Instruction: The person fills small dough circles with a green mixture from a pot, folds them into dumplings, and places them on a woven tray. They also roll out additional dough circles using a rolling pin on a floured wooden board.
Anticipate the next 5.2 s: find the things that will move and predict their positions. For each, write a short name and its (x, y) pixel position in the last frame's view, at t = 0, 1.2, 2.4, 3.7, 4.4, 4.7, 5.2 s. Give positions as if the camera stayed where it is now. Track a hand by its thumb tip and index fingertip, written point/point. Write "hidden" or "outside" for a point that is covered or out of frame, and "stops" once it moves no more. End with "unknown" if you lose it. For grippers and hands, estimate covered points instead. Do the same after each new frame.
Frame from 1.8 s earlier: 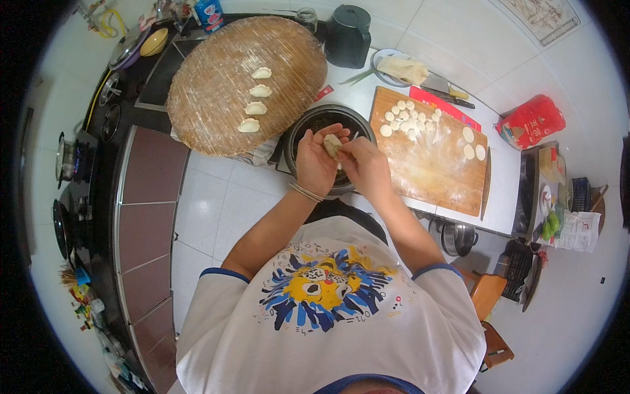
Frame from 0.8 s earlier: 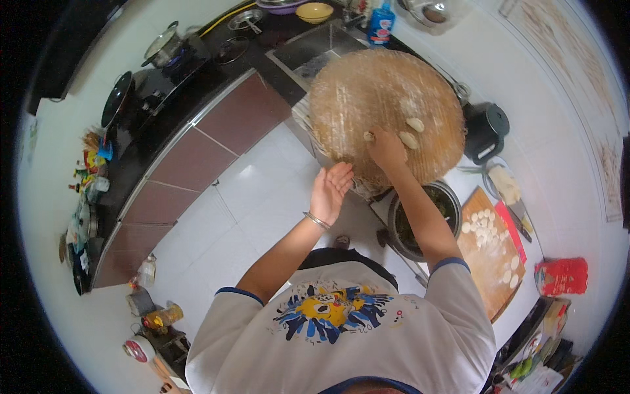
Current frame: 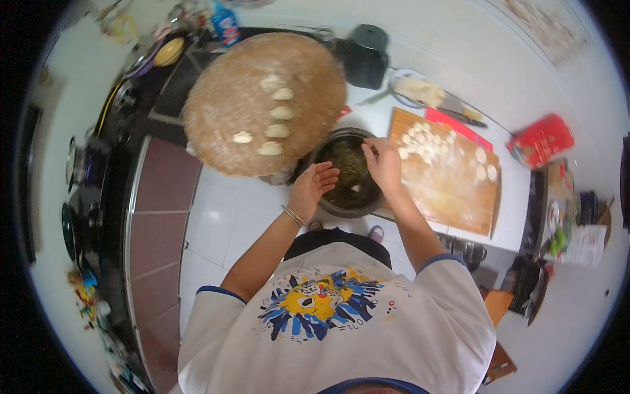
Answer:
round dough wrapper / dumpling: (481, 172) (476, 174) (336, 197) (323, 193) (333, 189) (356, 185) (361, 185)
metal spoon: (357, 186) (357, 186) (363, 178) (360, 190) (373, 174) (370, 173) (376, 179)
left hand: (312, 163)/(330, 164) (424, 190)/(422, 190) (331, 188)/(339, 188) (315, 184)/(324, 184) (315, 173)/(332, 175) (329, 161)/(356, 166) (337, 161)/(362, 168)
right hand: (366, 146)/(368, 143) (475, 172)/(477, 171) (372, 163)/(374, 162) (359, 196)/(359, 193) (391, 184)/(391, 183) (387, 185)/(390, 183) (391, 188)/(392, 188)

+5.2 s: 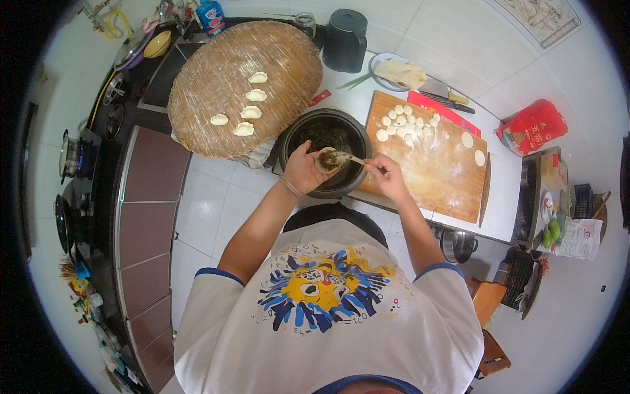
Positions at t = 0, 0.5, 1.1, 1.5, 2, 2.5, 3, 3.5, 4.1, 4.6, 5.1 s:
round dough wrapper / dumpling: (328, 161) (320, 153) (312, 150) (317, 151) (321, 150) (323, 149) (325, 147) (327, 142) (320, 143) (314, 141) (319, 142)
metal spoon: (351, 159) (362, 145) (355, 143) (343, 151) (348, 139) (348, 139) (349, 142) (352, 140) (352, 147) (351, 152) (336, 165)
left hand: (309, 140)/(335, 147) (302, 136)/(323, 139) (291, 135)/(314, 140) (295, 132)/(322, 140) (301, 130)/(326, 137) (302, 128)/(329, 135) (301, 126)/(331, 135) (300, 125)/(331, 131) (296, 125)/(325, 130) (289, 124)/(318, 128) (313, 138)/(324, 131)
right hand: (366, 168)/(368, 167) (380, 159)/(382, 158) (373, 159)/(375, 159) (367, 160)/(368, 157) (368, 150)/(370, 149) (366, 151)/(368, 150) (369, 154)/(369, 149) (371, 155)/(372, 153) (371, 159)/(372, 154) (365, 162)/(368, 159) (343, 174)/(345, 170)

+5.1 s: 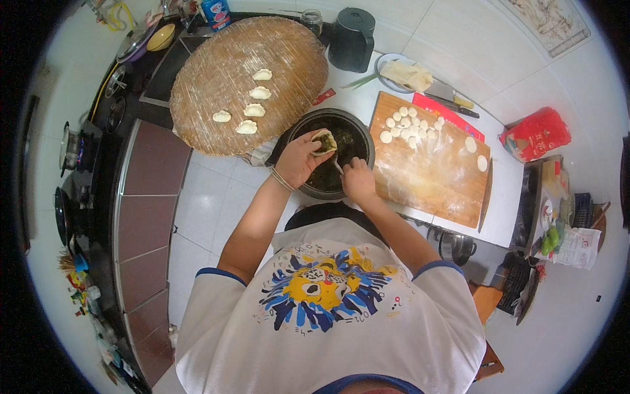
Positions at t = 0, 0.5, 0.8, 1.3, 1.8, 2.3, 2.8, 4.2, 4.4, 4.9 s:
round dough wrapper / dumpling: (323, 143) (340, 146) (344, 149) (345, 157) (345, 160) (345, 162) (346, 150) (344, 159) stops
metal spoon: (339, 166) (363, 192) stops
left hand: (317, 139)/(328, 132) (333, 143)/(343, 136) (337, 145)/(348, 139) (346, 150)/(357, 147) (348, 143)/(359, 153) (348, 144)/(360, 156) (327, 130)/(351, 141) (336, 139)/(352, 149) (340, 140)/(356, 152) (344, 133)/(357, 142)
right hand: (345, 175)/(348, 171) (356, 162)/(363, 152) (359, 165)/(364, 158) (358, 167)/(362, 160) (358, 167)/(362, 160) (358, 163)/(363, 156) (369, 154)/(369, 142) (362, 159)/(364, 153) stops

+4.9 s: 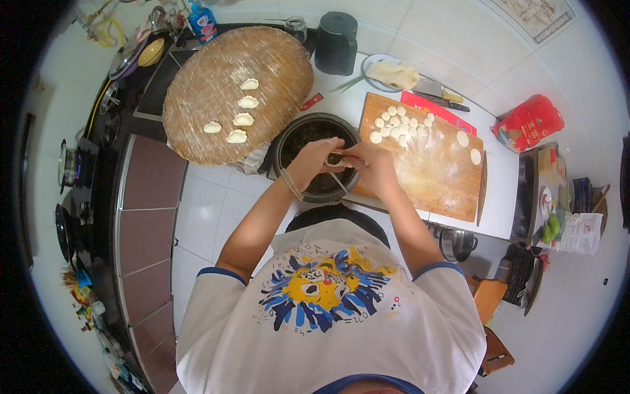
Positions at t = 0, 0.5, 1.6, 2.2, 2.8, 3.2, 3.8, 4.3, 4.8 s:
round dough wrapper / dumpling: (335, 161) (341, 161) (335, 166) (339, 167) (344, 166) (343, 166) (345, 169) stops
left hand: (331, 136)/(345, 144) (332, 145)/(352, 151) (330, 151)/(345, 157) (334, 153)/(344, 160) (332, 150)/(355, 151) (333, 151)/(355, 154) stops
right hand: (351, 159)/(349, 151) (352, 158)/(350, 150) (349, 174)/(347, 167) (350, 176)/(349, 168) (355, 170)/(354, 161) (351, 172)/(351, 166) (352, 168)/(349, 156) stops

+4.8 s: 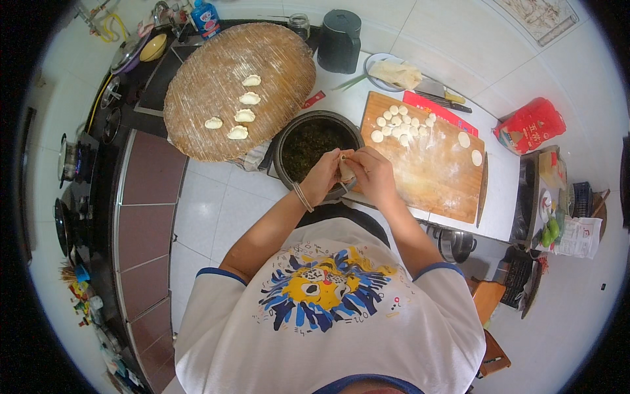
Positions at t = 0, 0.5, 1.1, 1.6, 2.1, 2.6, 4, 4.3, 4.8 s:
round dough wrapper / dumpling: (345, 169) (347, 170) (347, 172) (345, 173) (338, 167) (328, 159) (324, 149) (322, 151) (330, 155)
left hand: (336, 149)/(358, 155) (336, 147)/(358, 156) (337, 149)/(358, 158) (334, 148)/(356, 159) (321, 141)/(348, 151) (306, 137)/(336, 139) (296, 135)/(329, 132) (296, 134)/(330, 135) (307, 138)/(337, 139)
right hand: (351, 162)/(349, 155) (352, 163)/(351, 157) (352, 164)/(349, 156) (350, 167)/(345, 159) (344, 159)/(336, 146) (333, 151)/(330, 142) (342, 163)/(342, 155) (348, 161)/(345, 154) (345, 163)/(347, 152)

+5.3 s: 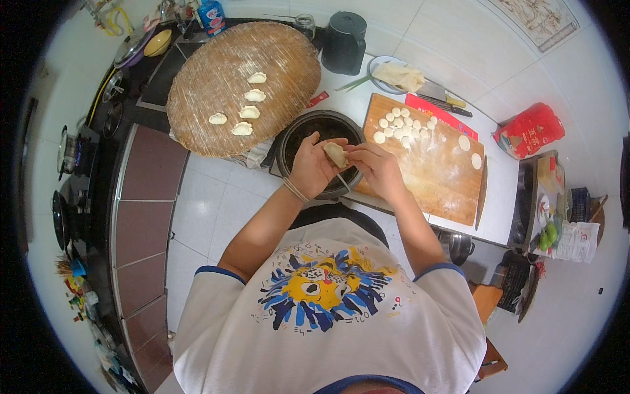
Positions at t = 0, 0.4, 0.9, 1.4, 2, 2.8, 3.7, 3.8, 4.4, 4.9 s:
round dough wrapper / dumpling: (336, 155) (341, 153) (339, 155) (335, 156) (341, 163) (339, 163) (312, 152) (306, 151) (244, 111) (234, 101)
left hand: (315, 133)/(346, 140) (325, 136)/(348, 138) (322, 135)/(347, 140) (323, 138)/(343, 142) (335, 147)/(350, 147) (328, 140)/(351, 152) (285, 136)/(319, 130) (281, 136)/(314, 127) (222, 151)/(248, 139) (197, 166)/(222, 151)
right hand: (356, 160)/(352, 155) (354, 159)/(356, 151) (355, 159)/(351, 155) (355, 161)/(352, 150) (349, 161)/(353, 153) (354, 160)/(347, 150) (326, 145)/(322, 134) (311, 150)/(313, 138) (246, 116)/(243, 104) (239, 103)/(234, 93)

